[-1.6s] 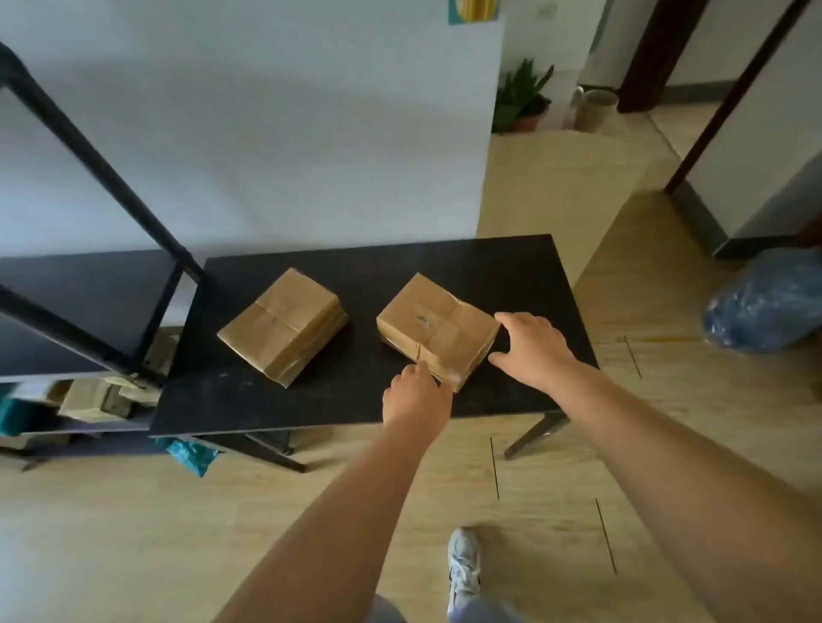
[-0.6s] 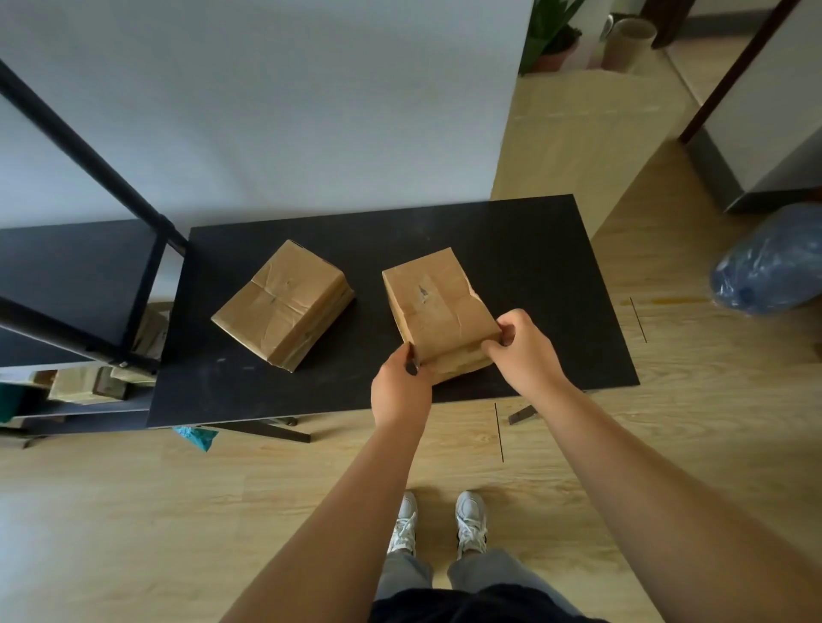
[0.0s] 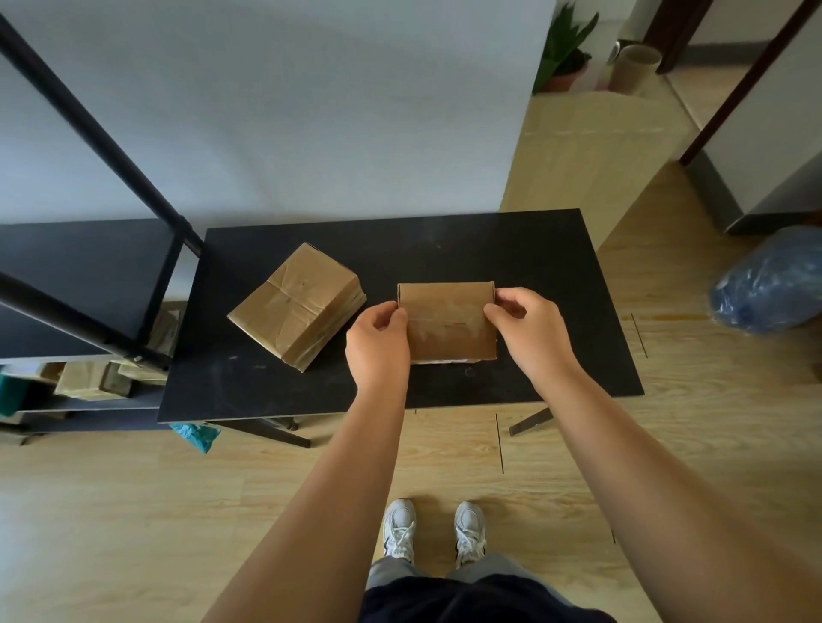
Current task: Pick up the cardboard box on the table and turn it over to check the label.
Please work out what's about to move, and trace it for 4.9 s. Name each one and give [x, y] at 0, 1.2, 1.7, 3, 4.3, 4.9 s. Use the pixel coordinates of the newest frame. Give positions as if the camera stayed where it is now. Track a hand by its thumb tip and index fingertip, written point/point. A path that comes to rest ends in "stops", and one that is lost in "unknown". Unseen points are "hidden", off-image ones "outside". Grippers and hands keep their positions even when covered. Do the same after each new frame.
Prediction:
brown cardboard box with shipping label: [447, 322] [443, 308] [449, 333] [437, 325] [443, 345] [444, 340]
left hand: [395, 307]/[389, 297] [411, 330]/[403, 322] [419, 340]/[408, 326] [416, 350]/[405, 336] [409, 360]/[393, 332] [414, 350]/[402, 337]
right hand: [489, 303]/[492, 286] [478, 324]/[475, 321] [476, 338]/[475, 320] [466, 359]/[464, 325] [463, 366]/[479, 343] [467, 348]/[479, 341]

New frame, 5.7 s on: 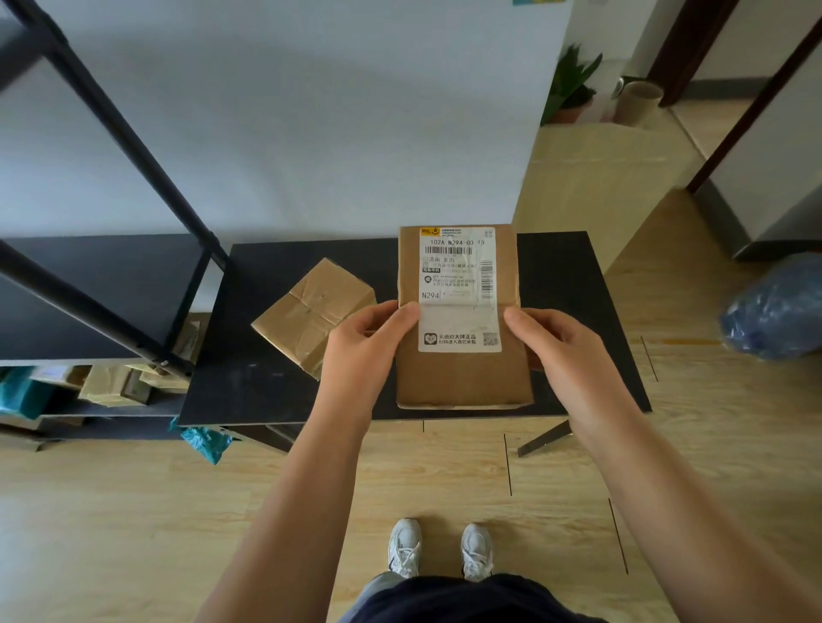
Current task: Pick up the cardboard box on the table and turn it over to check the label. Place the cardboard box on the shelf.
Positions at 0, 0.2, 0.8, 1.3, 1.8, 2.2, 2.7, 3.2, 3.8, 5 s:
brown cardboard box with shipping label: [462, 317] [475, 308] [477, 287] [491, 273] [497, 284] [497, 306] [373, 342] outside outside outside
left hand: [412, 299]/[412, 299] [421, 290]/[419, 289] [424, 284]/[411, 260] [447, 294]/[417, 254] [457, 297]/[427, 260] [459, 309]/[435, 290] [307, 356]/[298, 337] outside outside outside
right hand: [510, 312]/[504, 311] [532, 295]/[518, 306] [538, 286]/[528, 270] [549, 295]/[547, 256] [560, 296]/[558, 269] [567, 304]/[556, 296] [422, 338]/[415, 317] outside outside outside

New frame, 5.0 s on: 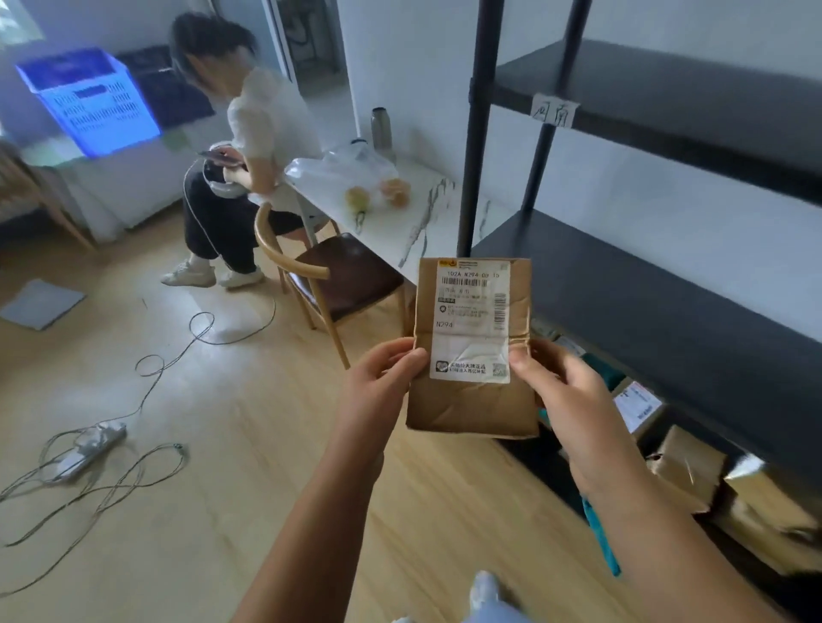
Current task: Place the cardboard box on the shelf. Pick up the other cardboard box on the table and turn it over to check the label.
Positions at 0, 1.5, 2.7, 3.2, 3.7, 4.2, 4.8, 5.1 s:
brown cardboard box with shipping label: [473, 347] outside [609, 29] [609, 29] hidden hidden hidden hidden
left hand: [421, 352]/[422, 341] outside [600, 73]/[612, 36] [821, 350]/outside outside outside outside outside
right hand: [515, 347]/[516, 338] outside [692, 53]/[725, 28] outside outside unknown

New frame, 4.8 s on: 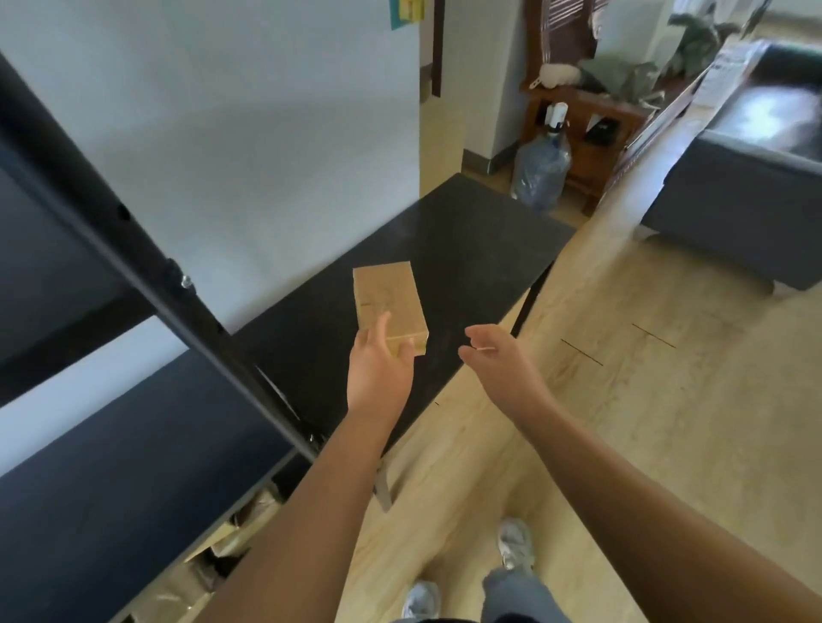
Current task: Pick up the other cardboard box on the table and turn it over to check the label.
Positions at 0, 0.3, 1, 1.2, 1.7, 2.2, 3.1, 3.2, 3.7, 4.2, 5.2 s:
creased brown cardboard box with shipping label: [390, 306] [390, 306] [388, 307] [388, 308] [387, 300] [386, 301] [381, 303] [382, 303] [392, 323] [396, 327] [392, 316]
left hand: [405, 336]/[383, 307] [399, 310]/[376, 292] [380, 333]/[349, 318] [379, 333]/[349, 320] [387, 313]/[364, 302] [367, 293]/[345, 292] [377, 324]/[376, 318] [375, 322]/[374, 315] [373, 329]/[377, 328] [385, 331]/[363, 302] [383, 343]/[369, 319]
right hand: [461, 344]/[466, 323] [445, 300]/[443, 286] [417, 315]/[421, 305] [414, 324]/[418, 320] [410, 282]/[412, 276] [403, 260]/[399, 256] [413, 282]/[408, 287] [411, 279]/[407, 283] [407, 288]/[396, 285] [406, 297]/[398, 286] [431, 326]/[409, 311]

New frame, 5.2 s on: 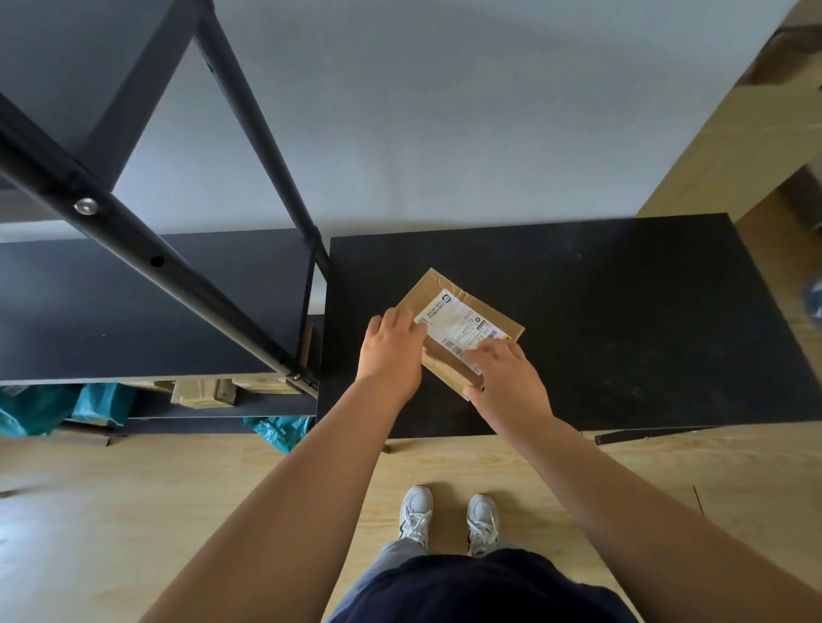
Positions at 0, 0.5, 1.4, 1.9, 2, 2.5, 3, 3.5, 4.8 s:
creased brown cardboard box with shipping label: [460, 331] [452, 335] [452, 342] [448, 353] [449, 353] [450, 353] [453, 352] [464, 296] [508, 246]
left hand: [412, 354]/[423, 320] [426, 376]/[424, 341] [408, 350]/[405, 309] [419, 363]/[406, 351] [422, 365]/[409, 358] [430, 358]/[421, 354] [428, 360]/[429, 358] [430, 310]/[394, 291] [458, 270]/[431, 219]
right hand: [468, 382]/[463, 346] [490, 371]/[479, 337] [468, 364]/[477, 347] [467, 371]/[478, 321] [471, 367]/[480, 315] [470, 365]/[485, 339] [472, 364]/[490, 336] [481, 295]/[499, 278] [562, 259]/[572, 220]

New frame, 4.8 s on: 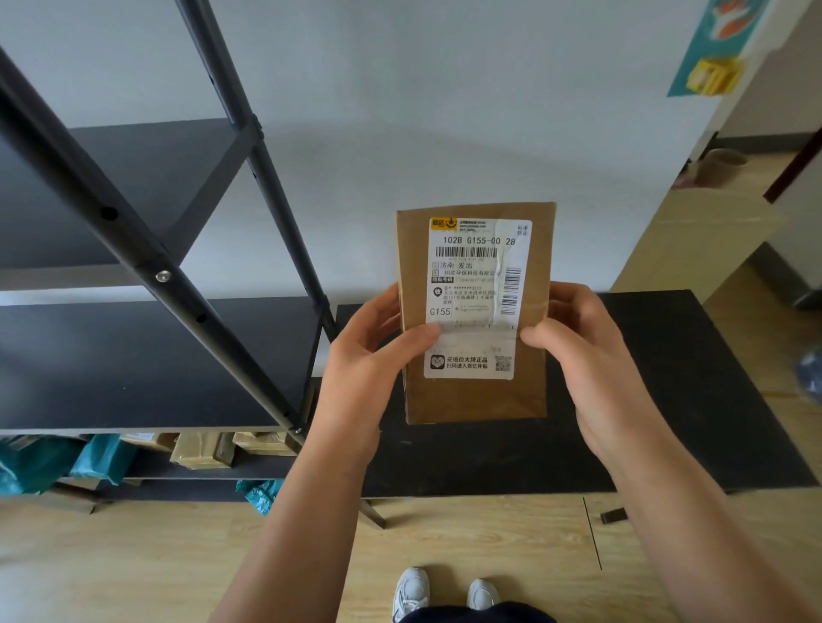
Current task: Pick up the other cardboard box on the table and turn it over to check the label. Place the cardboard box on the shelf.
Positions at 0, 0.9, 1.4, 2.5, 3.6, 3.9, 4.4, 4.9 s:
creased brown cardboard box with shipping label: [474, 312] [357, 436] outside outside outside outside outside outside
left hand: [435, 329]/[416, 291] [314, 445]/[313, 427] outside outside outside outside outside outside
right hand: [515, 322]/[522, 294] [388, 424]/[404, 399] outside outside outside outside outside outside

